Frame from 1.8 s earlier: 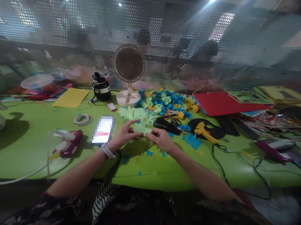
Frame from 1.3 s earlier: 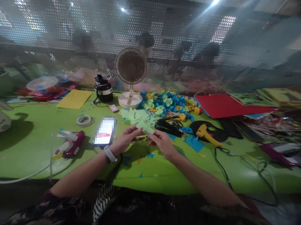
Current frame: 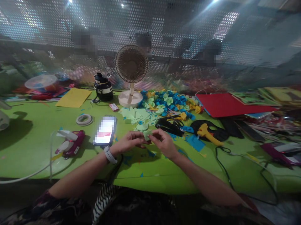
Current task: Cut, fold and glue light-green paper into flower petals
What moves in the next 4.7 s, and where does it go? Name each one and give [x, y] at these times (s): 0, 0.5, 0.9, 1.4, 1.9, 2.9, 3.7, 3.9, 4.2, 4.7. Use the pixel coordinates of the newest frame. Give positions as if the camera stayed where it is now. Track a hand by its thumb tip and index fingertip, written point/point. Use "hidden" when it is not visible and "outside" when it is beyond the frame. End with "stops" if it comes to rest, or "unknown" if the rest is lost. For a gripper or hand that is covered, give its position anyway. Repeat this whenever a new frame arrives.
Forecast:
left hand: [147, 140]/[149, 140] [147, 139]/[150, 142] [147, 138]/[149, 143] [150, 145]/[147, 146] [150, 144]/[147, 146] [149, 143]/[146, 146] [147, 135]/[144, 140] [147, 134]/[143, 139] [145, 132]/[141, 137] [146, 134]/[143, 136]
right hand: [148, 137]/[150, 137] [149, 136]/[151, 137] [150, 135]/[153, 134] [149, 137]/[151, 139] [148, 137]/[150, 139] [147, 137]/[153, 143] [148, 138]/[151, 142] [146, 139]/[150, 143] [159, 126]/[159, 128] [177, 125]/[182, 126]

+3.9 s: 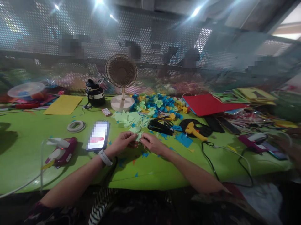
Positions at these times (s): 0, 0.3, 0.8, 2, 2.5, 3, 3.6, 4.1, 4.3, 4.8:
black-handled scissors: [164, 117] [164, 117] [164, 118] [143, 132] [142, 136] stops
light-green paper piece: [138, 136] [136, 134] [136, 133] [130, 127] [131, 127] stops
left hand: [140, 135]/[136, 140] [137, 133]/[134, 138] [138, 135]/[136, 137] [131, 126]/[129, 130] [132, 128]/[131, 131] stops
right hand: [139, 140]/[143, 143] [150, 127]/[151, 129] [168, 125]/[172, 126] [142, 138]/[146, 137] [138, 145]/[143, 140] [139, 145]/[144, 140] [139, 144]/[145, 141] stops

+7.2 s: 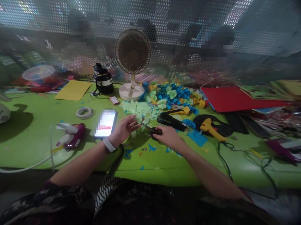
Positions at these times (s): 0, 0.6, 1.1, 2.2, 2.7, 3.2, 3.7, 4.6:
light-green paper piece: hidden hidden hidden hidden hidden [141, 110] [143, 123] [144, 123]
right hand: [153, 135]/[155, 134] [155, 133]/[157, 130] [149, 135]/[148, 134] [147, 113]/[146, 114] [141, 111]/[139, 112] [140, 109]/[142, 111] [147, 127]/[143, 124] [150, 127]/[150, 128]

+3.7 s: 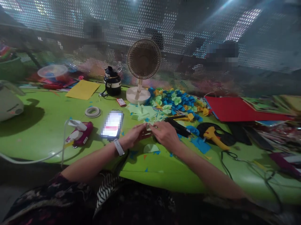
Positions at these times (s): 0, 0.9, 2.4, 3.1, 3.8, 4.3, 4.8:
light-green paper piece: [149, 126] [151, 126] [152, 129] [152, 127] [153, 130] [153, 134] [153, 134]
left hand: [148, 123]/[150, 126] [154, 131]/[155, 133] [155, 132]/[153, 135] [154, 132]/[153, 135] [151, 126]/[149, 128] [153, 131]/[148, 134] [155, 135]/[151, 137]
right hand: [153, 130]/[149, 127] [157, 130]/[156, 131] [157, 129]/[158, 131] [154, 131]/[157, 135] [154, 135]/[157, 139] [157, 138]/[154, 130] [156, 137]/[154, 136]

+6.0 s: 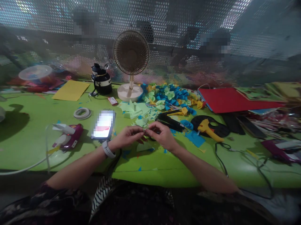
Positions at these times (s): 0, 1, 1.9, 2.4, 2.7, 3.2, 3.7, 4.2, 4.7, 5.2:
black-handled scissors: hidden hidden [151, 130] [150, 124] [149, 127] stops
light-green paper piece: [145, 131] [146, 130] [141, 125] [138, 122] [136, 118] stops
left hand: [146, 134]/[148, 135] [147, 133]/[144, 137] [142, 123]/[139, 124] [138, 120]/[137, 121] [134, 117]/[135, 119] [136, 117]/[134, 119] stops
right hand: [145, 131]/[148, 131] [146, 130]/[150, 137] [156, 136]/[157, 133] [149, 130]/[156, 128] [144, 134]/[151, 131] [144, 137]/[148, 133] [142, 138]/[147, 134] [142, 137]/[147, 134] [143, 136]/[149, 135] [143, 136]/[151, 136]

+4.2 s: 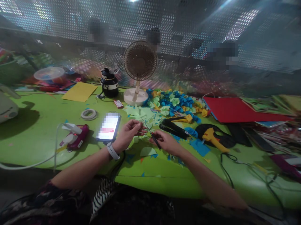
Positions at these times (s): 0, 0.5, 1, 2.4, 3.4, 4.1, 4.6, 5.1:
light-green paper piece: [143, 124] [144, 124] [144, 124] [145, 126] [144, 128] [147, 134] [153, 135] [149, 135]
left hand: [143, 124]/[141, 126] [143, 124]/[141, 125] [143, 123]/[140, 125] [144, 124]/[142, 126] [141, 126]/[141, 123] [146, 132]/[146, 130] [151, 145]/[155, 134] [149, 141]/[152, 135]
right hand: [147, 142]/[152, 140] [148, 141]/[153, 141] [148, 141]/[155, 141] [149, 140]/[158, 140] [151, 137]/[155, 136] stops

